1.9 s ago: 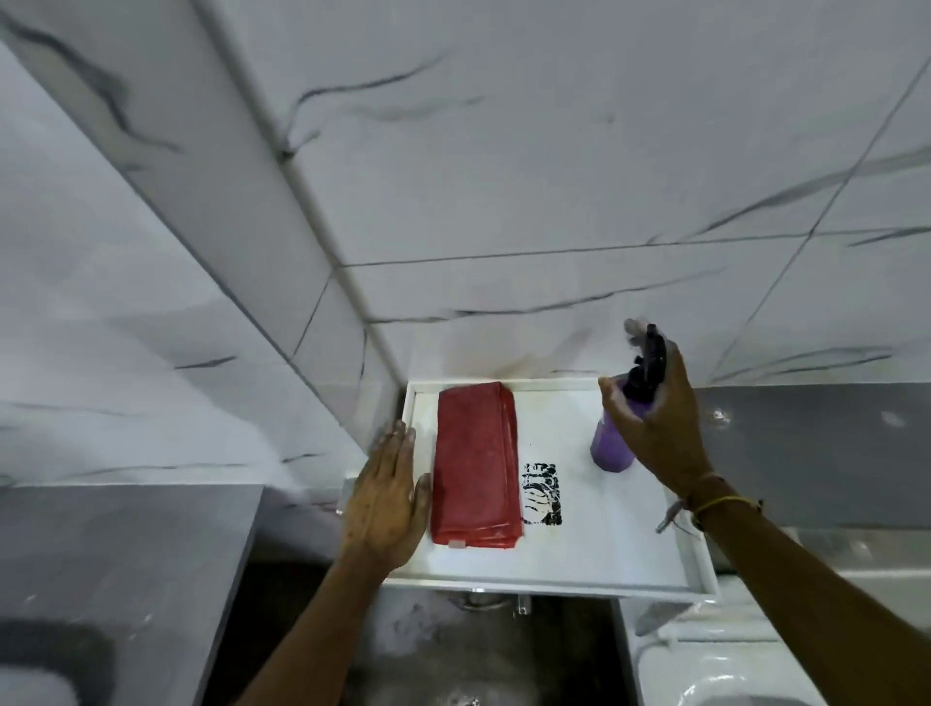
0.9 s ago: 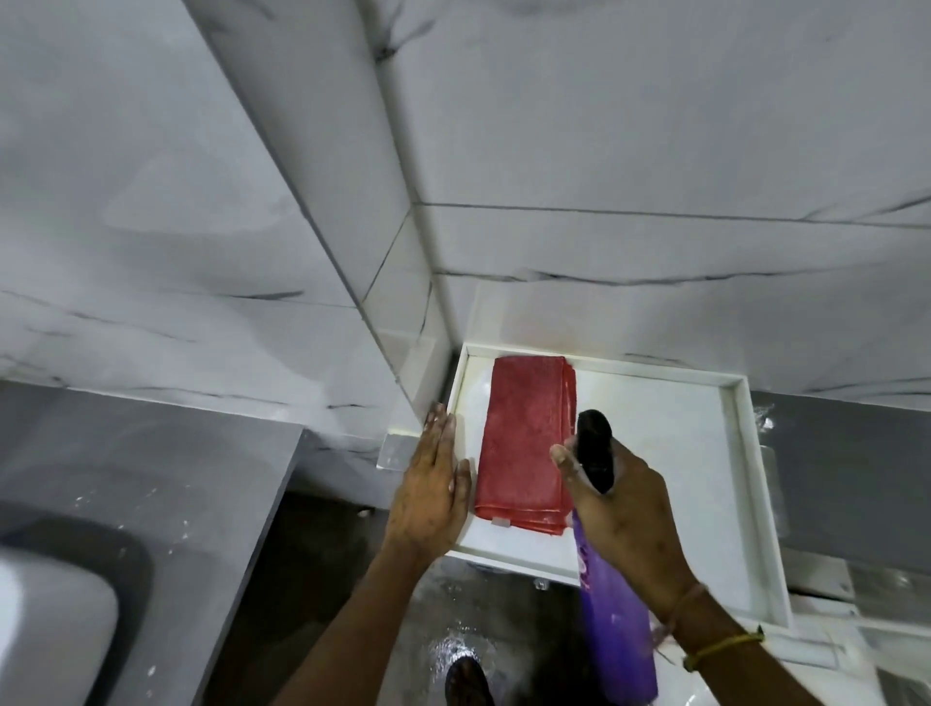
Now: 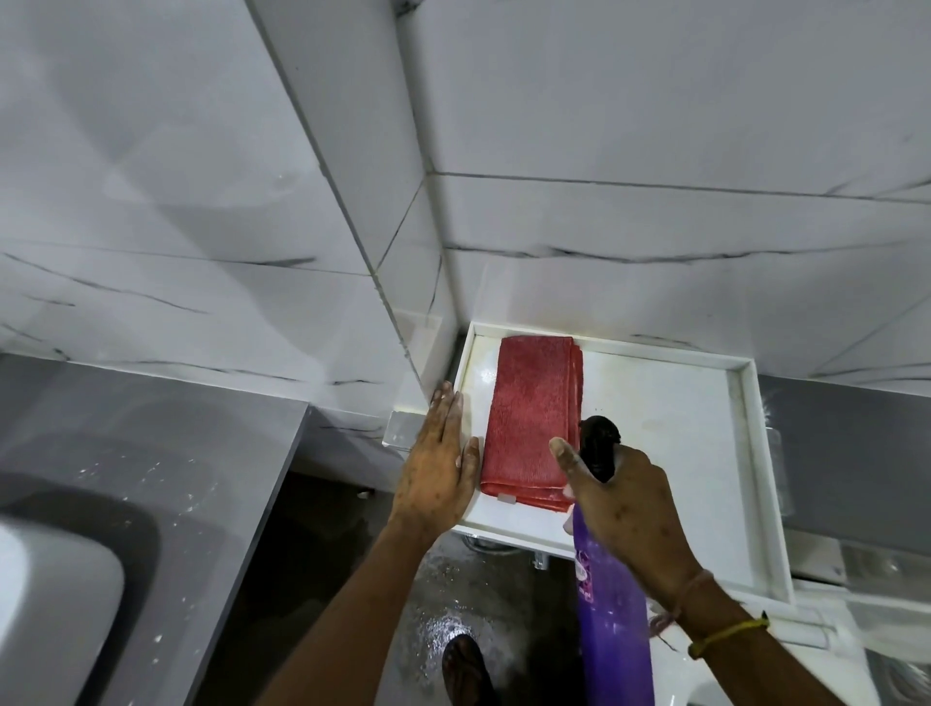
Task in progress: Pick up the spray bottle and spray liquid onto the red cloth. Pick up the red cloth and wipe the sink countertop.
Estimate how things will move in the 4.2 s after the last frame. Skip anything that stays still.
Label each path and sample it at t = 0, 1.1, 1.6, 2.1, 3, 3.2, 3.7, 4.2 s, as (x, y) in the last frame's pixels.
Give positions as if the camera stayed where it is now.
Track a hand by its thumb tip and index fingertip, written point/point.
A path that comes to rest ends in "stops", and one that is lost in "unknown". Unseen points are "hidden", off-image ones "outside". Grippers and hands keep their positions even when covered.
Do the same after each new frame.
purple spray bottle: (607, 575) (609, 581) (707, 449) (745, 358) (751, 382) (751, 382) hidden hidden
folded red cloth: (532, 421) (532, 421) (532, 421) (532, 421) (553, 417) (559, 417) (315, 562) (188, 449)
left hand: (477, 438)/(456, 388) (478, 438)/(456, 389) (496, 398)/(489, 365) (522, 366)/(493, 370) (542, 360)/(541, 350) (535, 386)/(544, 367) (272, 499)/(275, 481) outside
right hand: (560, 447)/(569, 473) (555, 442)/(566, 475) (712, 329)/(701, 309) (767, 274)/(770, 260) (719, 392)/(778, 366) (697, 461)/(708, 418) (319, 511)/(305, 483) (151, 404)/(184, 388)

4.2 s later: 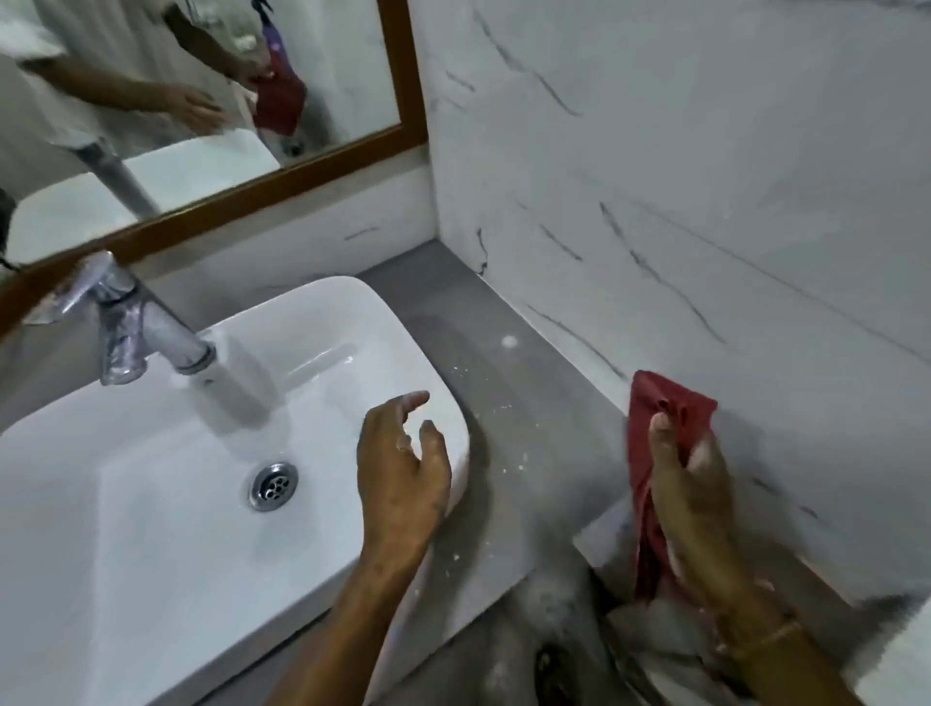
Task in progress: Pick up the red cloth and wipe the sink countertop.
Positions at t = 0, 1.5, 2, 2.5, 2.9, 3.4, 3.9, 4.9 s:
folded red cloth: (662, 473) (572, 468) (558, 474) (518, 518) (495, 569) outside outside outside
left hand: (425, 421)/(426, 389) (459, 358)/(410, 330) (453, 366)/(411, 335) (487, 443)/(463, 398) (538, 533)/(501, 509) outside outside outside/(20, 684)
right hand: (658, 411)/(659, 401) (527, 477)/(517, 433) (522, 478)/(521, 431) (494, 507)/(506, 459) (401, 456)/(382, 407) (369, 499)/(373, 460) outside outside

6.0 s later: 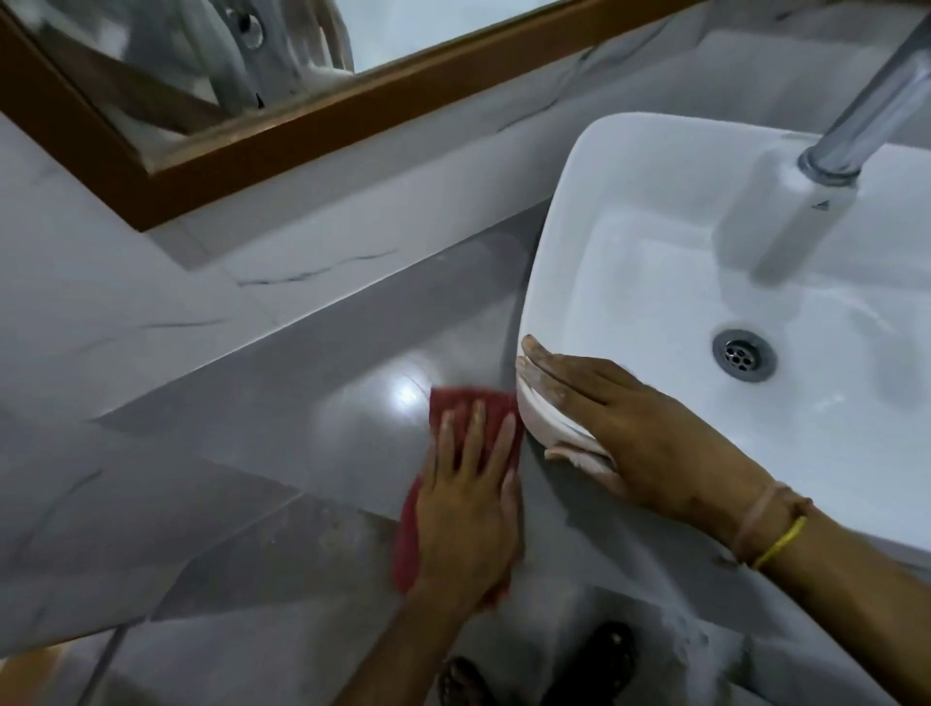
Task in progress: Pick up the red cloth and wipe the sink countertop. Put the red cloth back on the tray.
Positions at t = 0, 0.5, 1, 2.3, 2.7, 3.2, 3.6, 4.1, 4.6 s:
folded red cloth: (463, 492) (448, 444) (447, 423) (416, 435) (414, 434) (540, 563) outside hidden outside
left hand: (508, 477)/(504, 421) (491, 424)/(490, 373) (482, 398)/(482, 352) (420, 363)/(416, 351) (423, 375)/(417, 347) (530, 508)/(553, 432) outside unknown
right hand: (546, 448)/(519, 362) (544, 451)/(520, 360) (547, 453)/(520, 365) (435, 488)/(487, 454) (415, 484)/(461, 466) (530, 658)/(555, 616) outside unknown

